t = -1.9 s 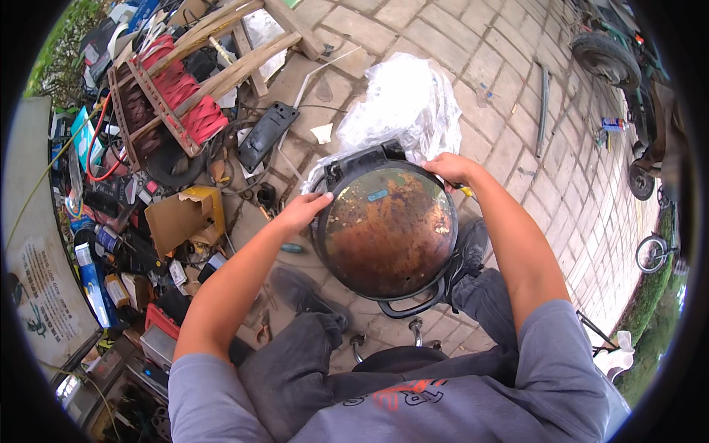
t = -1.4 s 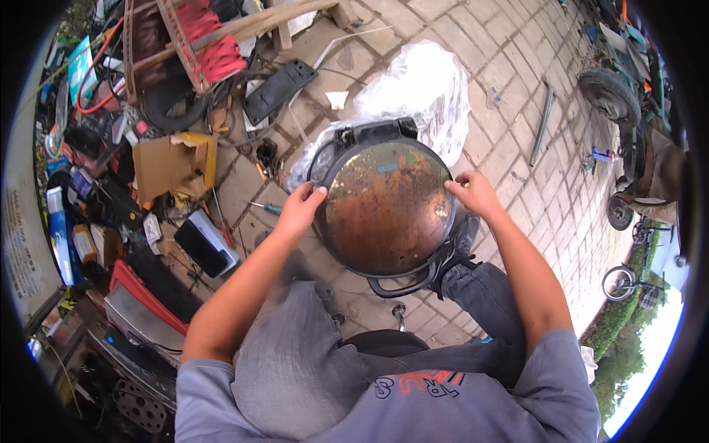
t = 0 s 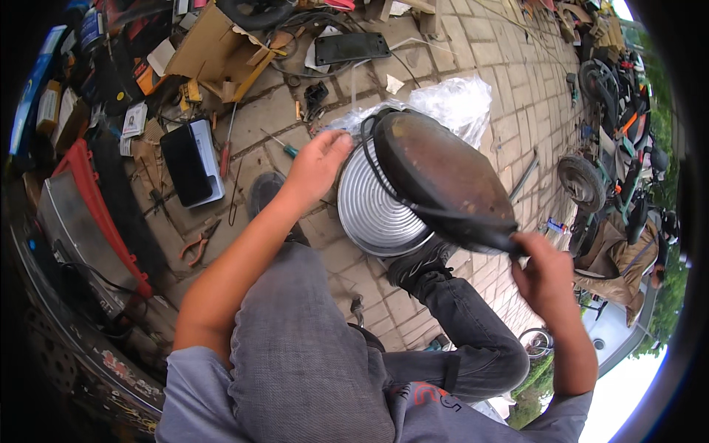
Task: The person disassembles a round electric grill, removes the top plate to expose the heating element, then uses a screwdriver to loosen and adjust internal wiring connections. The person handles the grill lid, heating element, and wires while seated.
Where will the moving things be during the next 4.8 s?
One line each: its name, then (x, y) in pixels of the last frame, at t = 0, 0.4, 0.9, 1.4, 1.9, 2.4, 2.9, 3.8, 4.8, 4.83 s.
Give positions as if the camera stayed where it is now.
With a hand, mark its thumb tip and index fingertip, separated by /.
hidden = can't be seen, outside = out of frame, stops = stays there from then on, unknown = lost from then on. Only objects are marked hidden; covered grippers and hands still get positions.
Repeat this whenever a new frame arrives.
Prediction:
round black grill lid with stained metal top: (445, 177) (472, 122) (476, 92) (470, 91) (470, 89) (466, 78) (473, 77) stops
round heating plate with black face and metal back: hidden (467, 132) (476, 94) (471, 91) (471, 91) (467, 82) (474, 84) stops
left hand: (347, 137)/(352, 136) (328, 136)/(336, 141) (324, 140)/(332, 145) (322, 140)/(330, 149) (321, 139)/(329, 151) (314, 144)/(323, 149) (317, 146)/(327, 151) (314, 142)/(325, 146) (319, 146)/(331, 149) (319, 147)/(331, 149)
right hand: (514, 265)/(516, 242) (573, 121)/(571, 98) (554, 41)/(552, 34) (543, 31)/(537, 22) (545, 31)/(540, 24) (539, 32)/(534, 25) (541, 37)/(538, 24) (542, 39)/(538, 32) (543, 37)/(548, 22) (543, 36)/(549, 20)

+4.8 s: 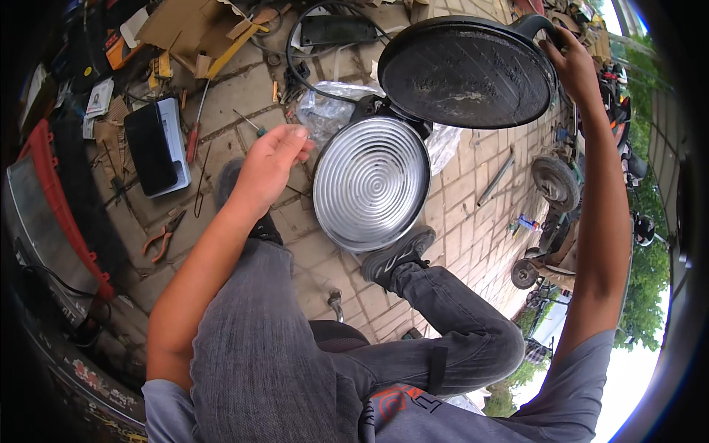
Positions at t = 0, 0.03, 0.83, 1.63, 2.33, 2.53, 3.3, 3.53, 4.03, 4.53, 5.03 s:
round electric grill base with ridged silver plate: (372, 184) (372, 184) (372, 184) (368, 180) (373, 177) (377, 180) (388, 183) (379, 179) (351, 167) (385, 180) (385, 180)
round black grill lid with stained metal top: (468, 72) (467, 72) (457, 70) (462, 62) (449, 42) (439, 29) (425, 9) (422, 19) (411, 43) stops
round heating plate with black face and metal back: (468, 78) (467, 78) (455, 77) (458, 64) (446, 42) (436, 29) (423, 8) (421, 18) (411, 43) stops
yellow and black screwdriver: hidden hidden hidden (367, 253) (389, 232) (396, 234) (412, 233) (411, 230) (384, 255) (413, 205) (426, 147)
left hand: (300, 129)/(311, 134) (300, 130)/(311, 134) (298, 131)/(306, 134) (533, 13)/outside (535, 4)/outside (520, 1)/outside outside outside outside (299, 148)/(286, 144) (284, 171)/(277, 166)
right hand: (542, 40)/(549, 27) (543, 39)/(550, 25) (518, 82)/(534, 60) (394, 220)/(394, 220) (400, 225)/(385, 222) (407, 226)/(392, 226) (423, 226)/(406, 225) (420, 222)/(406, 222) (400, 222)/(392, 220) (441, 193)/(428, 191) (421, 156)/(431, 150)

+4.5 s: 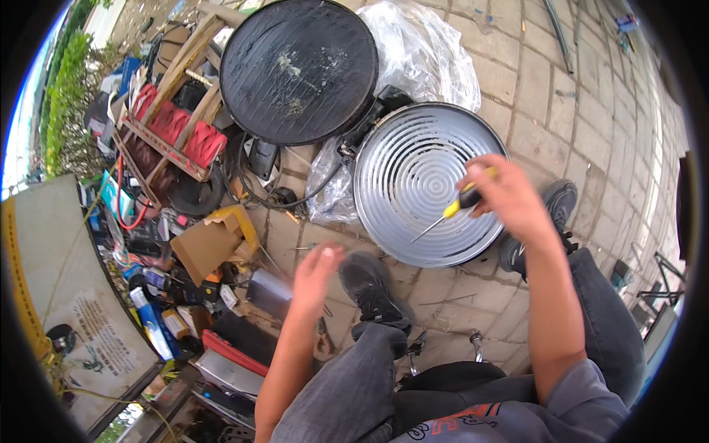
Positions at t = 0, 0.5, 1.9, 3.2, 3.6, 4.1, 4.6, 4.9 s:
yellow and black screwdriver: (456, 205) (403, 141) (386, 108) (383, 118) (377, 125) stops
left hand: (326, 249)/(330, 241) (336, 267)/(341, 258) (369, 228)/(376, 219) (368, 230)/(378, 223) (371, 232)/(381, 225) stops
right hand: (473, 163)/(470, 165) (410, 154)/(412, 136) (384, 123)/(391, 126) (377, 125)/(392, 106) (372, 133)/(378, 106) (376, 128)/(374, 108) stops

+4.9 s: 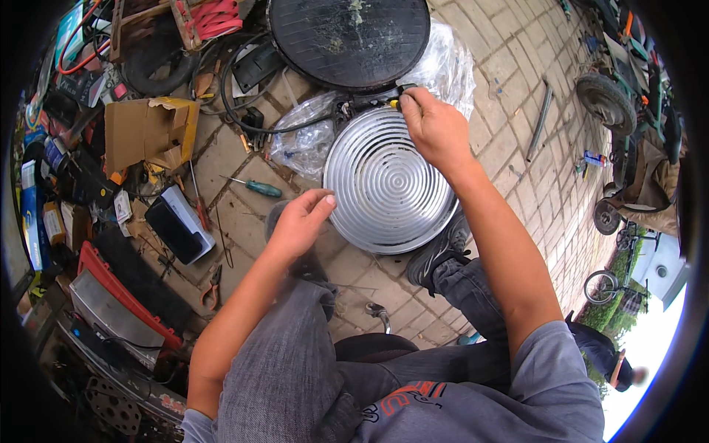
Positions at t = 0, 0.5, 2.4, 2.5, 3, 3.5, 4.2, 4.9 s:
yellow and black screwdriver: (394, 104) (399, 108) (400, 108) (403, 108) (403, 107) (407, 110) (459, 67) (445, 36)
right hand: (398, 107)/(406, 94) (400, 113)/(405, 100) (402, 116)/(410, 102) (402, 114)/(411, 99) (408, 117)/(413, 102) (413, 124)/(414, 107) (439, 26)/(435, 27) (413, 1)/(414, 3)

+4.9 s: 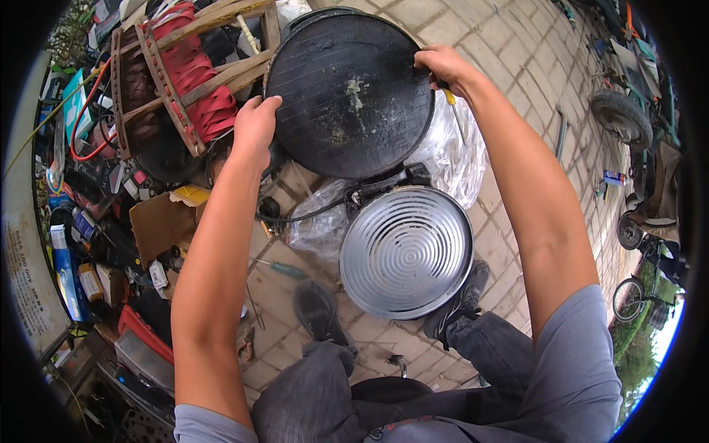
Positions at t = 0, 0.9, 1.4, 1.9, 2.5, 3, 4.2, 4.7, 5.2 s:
round heating plate with black face and metal back: (350, 95) (355, 97) (375, 101) (427, 232) (430, 263) (424, 263) (418, 270) (418, 264) (410, 254)
yellow and black screwdriver: (450, 96) (476, 97) (509, 135) (542, 250) (525, 278) (518, 281) (513, 291) (509, 285) (501, 276)
left hand: (276, 97)/(266, 99) (270, 97)/(274, 97) (283, 128)/(277, 104) (331, 311)/(328, 282) (357, 340)/(355, 326) (339, 300)/(350, 296) (264, 97)/(251, 98) (262, 109)/(259, 95) (270, 100)/(266, 81)
right hand: (413, 61)/(415, 62) (441, 52)/(440, 53) (476, 69)/(477, 72) (544, 191)/(528, 178) (521, 236)/(516, 217) (514, 242)/(506, 226) (509, 253)/(502, 239) (503, 252)/(497, 235) (489, 250)/(483, 235)

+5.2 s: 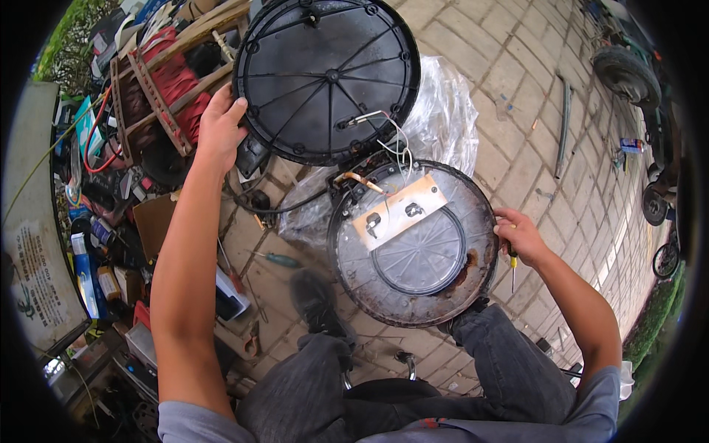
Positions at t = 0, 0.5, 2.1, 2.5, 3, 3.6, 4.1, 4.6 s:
round black grill lid with stained metal top: (329, 76) (349, 79) (397, 124) (429, 129) (435, 119) (411, 108) (400, 100) (402, 100)
yellow and black screwdriver: (513, 259) (511, 255) (458, 207) (464, 226) (456, 229) (459, 244) (451, 255) (456, 247)
white internal wire: (401, 146) (401, 146) (408, 153) (412, 158) (413, 161) (400, 207) (397, 218) (399, 206)
left hand: (244, 97)/(242, 82) (241, 117)/(229, 89) (280, 140)/(264, 103) (326, 128)/(319, 86) (361, 107)/(357, 62) (317, 92)/(309, 51) (295, 98)/(286, 58) (296, 100)/(288, 60)
right hand: (496, 230)/(491, 214) (489, 228)/(485, 217) (424, 170)/(424, 176) (430, 195)/(429, 195) (432, 196)/(419, 186) (430, 219)/(418, 203) (423, 226)/(418, 219) (424, 214)/(422, 215)

